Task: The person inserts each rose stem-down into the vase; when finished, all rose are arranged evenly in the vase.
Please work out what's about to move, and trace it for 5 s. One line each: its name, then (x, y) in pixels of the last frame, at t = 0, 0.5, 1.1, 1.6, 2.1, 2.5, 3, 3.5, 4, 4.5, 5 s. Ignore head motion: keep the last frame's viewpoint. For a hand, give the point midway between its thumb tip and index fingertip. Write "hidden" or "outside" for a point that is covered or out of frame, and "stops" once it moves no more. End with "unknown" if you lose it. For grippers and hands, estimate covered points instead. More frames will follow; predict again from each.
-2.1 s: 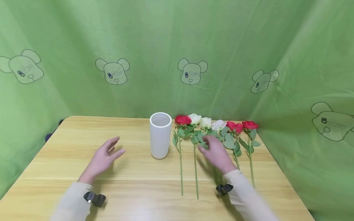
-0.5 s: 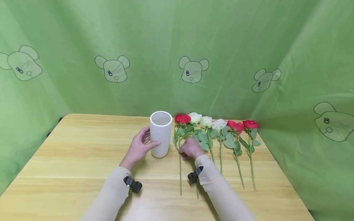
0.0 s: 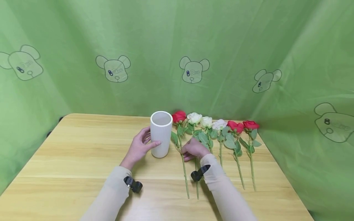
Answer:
red rose: (180, 142) (189, 133) (193, 119) (199, 109) (205, 102) (210, 95) (216, 87) (219, 81) (213, 81) (196, 87) (183, 95)
right hand: (190, 151) (197, 139) (200, 125) (205, 115) (208, 108) (214, 101) (217, 92) (220, 86) (215, 86) (199, 94) (186, 103)

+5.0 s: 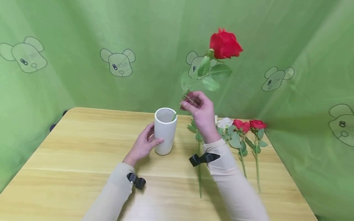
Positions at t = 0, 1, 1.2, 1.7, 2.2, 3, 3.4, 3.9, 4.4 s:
red rose: (189, 92) (178, 111) stops
cream rose: (199, 146) (199, 146) (199, 146) (199, 146) (199, 146) (199, 145) (199, 145) (198, 145) (202, 137)
right hand: (192, 100) (194, 110) (197, 111) (201, 119) (209, 136) (208, 147) (207, 150) (207, 151) (211, 145)

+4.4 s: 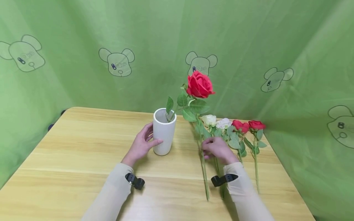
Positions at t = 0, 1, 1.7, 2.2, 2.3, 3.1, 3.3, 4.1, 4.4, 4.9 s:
cream rose: (201, 138) (213, 116) (230, 100) (238, 87) (238, 86) (251, 79) (252, 78) (209, 79) (196, 85) (189, 90)
right hand: (210, 146) (218, 127) (226, 114) (227, 106) (227, 105) (236, 93) (236, 91) (202, 96) (194, 99) (190, 101)

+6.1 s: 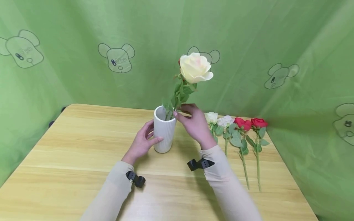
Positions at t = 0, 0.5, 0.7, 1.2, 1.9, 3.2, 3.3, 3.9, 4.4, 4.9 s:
cream rose: (214, 136) (214, 136) (214, 136) (214, 136) (214, 136) (215, 143) (215, 142) (219, 129) (222, 124) (225, 113)
right hand: (185, 110) (200, 115) (206, 120) (221, 130) (226, 144) (224, 143) (224, 142) (226, 132) (227, 126) (226, 117)

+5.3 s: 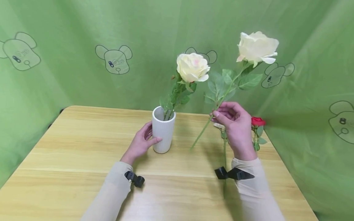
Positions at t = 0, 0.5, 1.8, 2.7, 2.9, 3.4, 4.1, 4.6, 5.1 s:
cream rose: (221, 101) (221, 94) (230, 79) (210, 82) (203, 86) (191, 95) (186, 100) stops
right hand: (223, 110) (222, 104) (226, 87) (205, 94) (199, 98) (189, 108) (188, 107) (189, 104) (195, 110)

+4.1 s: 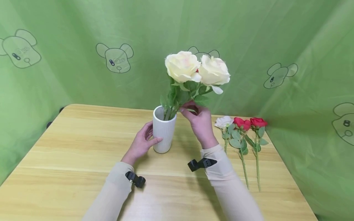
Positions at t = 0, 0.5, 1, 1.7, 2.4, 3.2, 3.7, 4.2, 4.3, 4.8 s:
pale pink rose: (226, 145) (226, 145) (226, 145) (226, 145) (226, 145) (223, 147) (226, 142) (230, 135) (230, 133) (238, 126)
right hand: (189, 107) (190, 104) (196, 110) (214, 120) (233, 142) (233, 156) (234, 151) (235, 140) (234, 138) (233, 132)

